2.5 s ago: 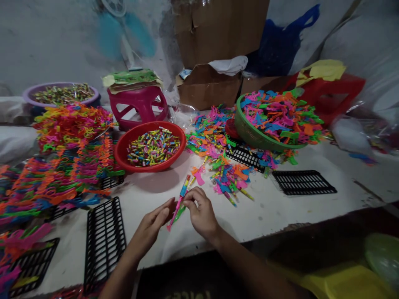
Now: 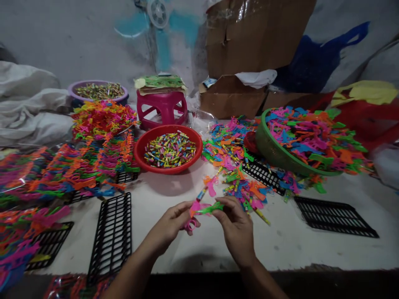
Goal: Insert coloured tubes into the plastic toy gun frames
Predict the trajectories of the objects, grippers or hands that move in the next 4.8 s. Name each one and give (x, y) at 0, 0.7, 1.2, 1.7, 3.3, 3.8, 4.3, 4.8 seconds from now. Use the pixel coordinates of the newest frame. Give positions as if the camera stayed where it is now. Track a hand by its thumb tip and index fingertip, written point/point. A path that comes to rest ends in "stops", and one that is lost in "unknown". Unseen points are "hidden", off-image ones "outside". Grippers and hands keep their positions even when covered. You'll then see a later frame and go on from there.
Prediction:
pink toy gun with tube: (194, 212) (190, 207) (194, 206) (190, 210) hidden hidden (195, 186) (182, 186)
green toy gun frame: (211, 208) (205, 209) (198, 217) (197, 221) hidden hidden (213, 169) (215, 179)
left hand: (194, 208)/(198, 205) (189, 203)/(186, 195) (186, 209)/(187, 202) (183, 214)/(182, 206) unknown
right hand: (216, 208)/(217, 201) (209, 210)/(209, 210) (210, 219)/(208, 222) (211, 225)/(206, 228) unknown

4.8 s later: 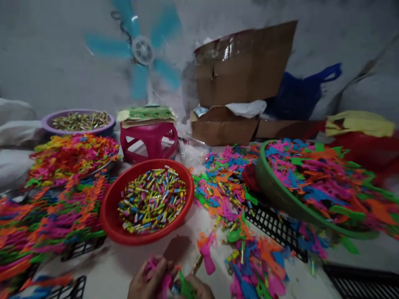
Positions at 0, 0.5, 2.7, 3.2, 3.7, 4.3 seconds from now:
pink toy gun with tube: (161, 277) (185, 277) hidden hidden hidden hidden
green toy gun frame: (211, 263) (215, 285) hidden hidden hidden hidden
pink and blue toy gun frames: hidden hidden hidden hidden (260, 202) (195, 281)
left hand: (166, 260)/(162, 260) (194, 272)/(185, 257) unknown

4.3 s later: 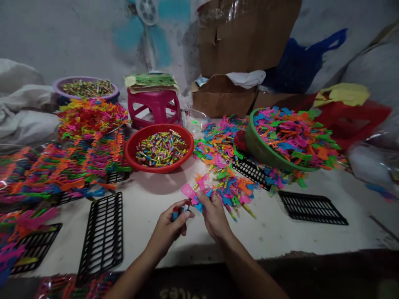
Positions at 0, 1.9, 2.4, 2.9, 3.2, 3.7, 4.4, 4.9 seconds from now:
pink and blue toy gun frames: (193, 196) (201, 183) (201, 183) (201, 183) hidden hidden hidden hidden
blue and orange toy gun frames: hidden hidden hidden (246, 142) (195, 186) (199, 199) stops
small bunch of coloured tubes: (180, 213) hidden hidden (184, 198) (182, 196) (183, 200) stops
right hand: (198, 191)/(199, 196) (273, 143)/(277, 139) (278, 139)/(277, 137) (256, 145)/(252, 147) (203, 187)/(201, 187) (199, 201)/(198, 182) (197, 189)/(197, 191) (195, 191)/(194, 192)

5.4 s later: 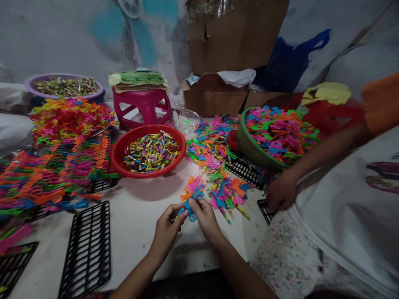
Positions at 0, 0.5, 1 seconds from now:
blue and orange toy gun frames: (191, 204) (182, 205) (181, 202)
right hand: (191, 199)/(189, 202) (206, 200)/(196, 195) (195, 203)/(195, 215)

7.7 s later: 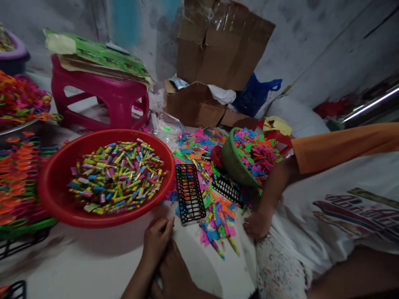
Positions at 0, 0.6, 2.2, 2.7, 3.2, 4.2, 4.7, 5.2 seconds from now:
black plastic grid rack: (190, 193) (190, 193) (190, 193) (141, 271) (135, 270) stops
green toy gun with orange trigger: hidden hidden hidden hidden (185, 242) (184, 279) (186, 291) (182, 270)
left hand: (174, 219)/(172, 231) (172, 218)/(171, 231) (231, 276)/(224, 258) (139, 272)/(141, 249) (145, 196)/(138, 180) (186, 271)/(196, 265) (186, 277)/(196, 271) (179, 272)/(186, 273)
right hand: (157, 267)/(154, 245) (149, 268)/(152, 248) (238, 237)/(230, 226) (247, 154)/(247, 152) (203, 246)/(194, 237) (226, 249)/(219, 245) (183, 297)/outside (183, 293)/(178, 295)

